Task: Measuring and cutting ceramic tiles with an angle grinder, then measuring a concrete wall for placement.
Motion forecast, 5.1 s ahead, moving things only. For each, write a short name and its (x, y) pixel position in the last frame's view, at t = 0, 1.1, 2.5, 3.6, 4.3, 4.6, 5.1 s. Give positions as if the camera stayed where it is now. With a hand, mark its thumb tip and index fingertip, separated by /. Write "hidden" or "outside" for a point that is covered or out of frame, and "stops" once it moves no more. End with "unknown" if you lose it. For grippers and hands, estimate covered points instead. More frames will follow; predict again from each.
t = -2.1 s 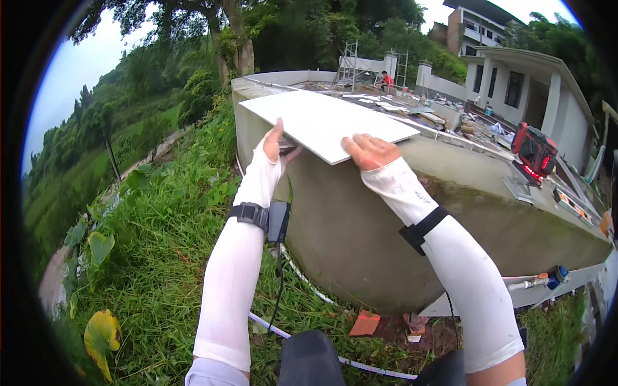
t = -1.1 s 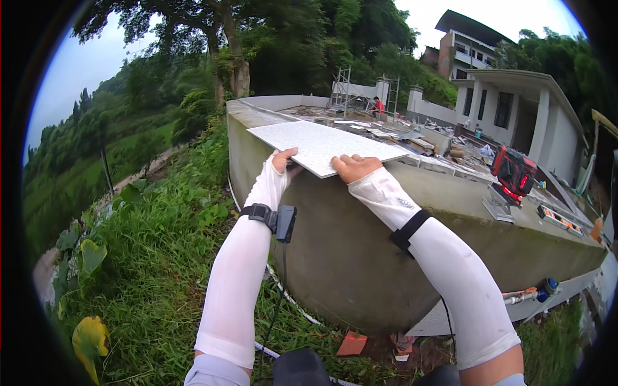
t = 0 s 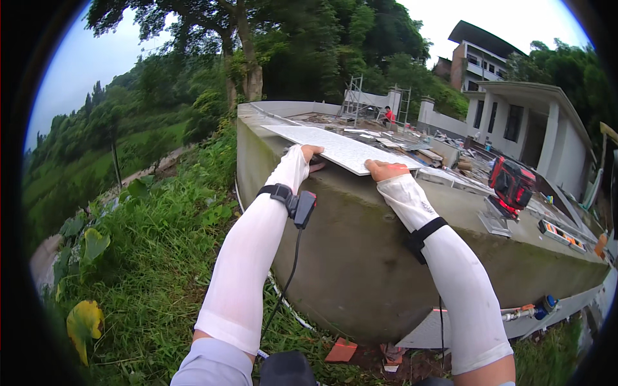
large white ceramic tile: (343, 148) (350, 149) (346, 155) (326, 162) hidden hidden hidden
small rectangular gray tile fragment: hidden hidden (288, 155) (262, 246) (295, 311) (306, 330) (319, 350)
larger irregular gray tile shard: hidden hidden hidden (272, 242) (352, 379) (358, 381) (358, 381)
left hand: (323, 149)/(320, 145) (313, 159)/(300, 145) (270, 168)/(284, 154) (250, 258)/(247, 245) (346, 374)/(343, 364) (341, 366)/(337, 368) (315, 346)/(315, 340)
right hand: (375, 172)/(372, 167) (381, 169)/(381, 170) (381, 177)/(379, 173) (375, 181)/(375, 175) (355, 385)/(356, 379) (367, 376)/(371, 368) (335, 361)/(327, 354)

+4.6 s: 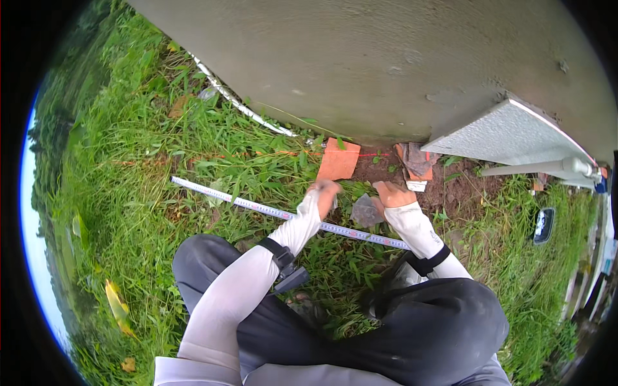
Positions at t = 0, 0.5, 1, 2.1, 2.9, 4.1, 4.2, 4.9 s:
orange brick: (339, 159) (325, 160) (349, 158) (330, 162) (331, 161) (335, 158) (337, 159) (297, 166)
small rectangular gray tile fragment: (256, 154) (300, 164) (334, 156) (316, 159) (313, 158) hidden hidden hidden
small angular gray tile shard: (365, 209) (365, 209) (365, 209) (365, 209) (365, 209) (356, 206) (357, 206) (348, 217)
left hand: (336, 186)/(333, 187) (296, 159)/(294, 149) (335, 152)/(333, 151) (313, 157)/(310, 151) (326, 162)/(319, 158) (334, 186)/(335, 150) (333, 186)/(335, 150) (281, 180)/(288, 151)
right hand: (376, 201)/(380, 187) (327, 176)/(313, 168) (362, 174)/(344, 166) (348, 184)/(334, 162) (351, 183)/(345, 160) (362, 225)/(365, 198) (362, 225)/(364, 197) (356, 216)/(362, 208)

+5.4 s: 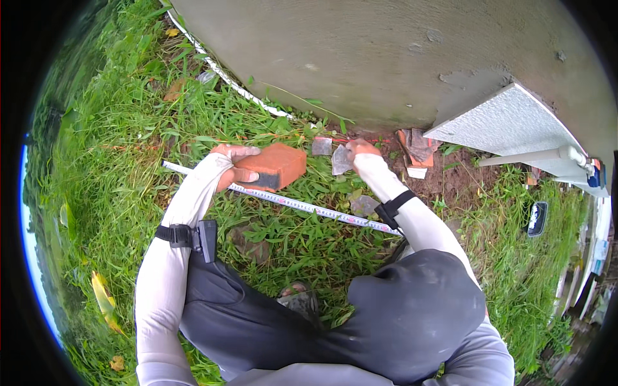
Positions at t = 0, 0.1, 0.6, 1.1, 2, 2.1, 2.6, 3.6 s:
orange brick: (272, 166) (258, 173) (267, 171) (316, 152) (332, 143) stops
small angular gray tile shard: (341, 160) (326, 160) (322, 161) hidden hidden hidden hidden hidden
larger irregular gray tile shard: (364, 206) (364, 206) (364, 206) (364, 206) (364, 206) (364, 206) (360, 207) (355, 174)
left hand: (246, 182)/(252, 154) (241, 187)/(245, 157) (247, 186)/(249, 157) (303, 169)/(298, 143) (350, 166)/(334, 137) (344, 167)/(333, 138) (336, 169)/(342, 150) (340, 175)/(336, 161)
right hand: (344, 157)/(347, 148) (336, 168)/(340, 150) (332, 172)/(332, 151) (361, 183)/(371, 157) (371, 210)/(375, 191) (371, 212)/(374, 192) (368, 217)/(369, 205) (366, 178)/(368, 166)

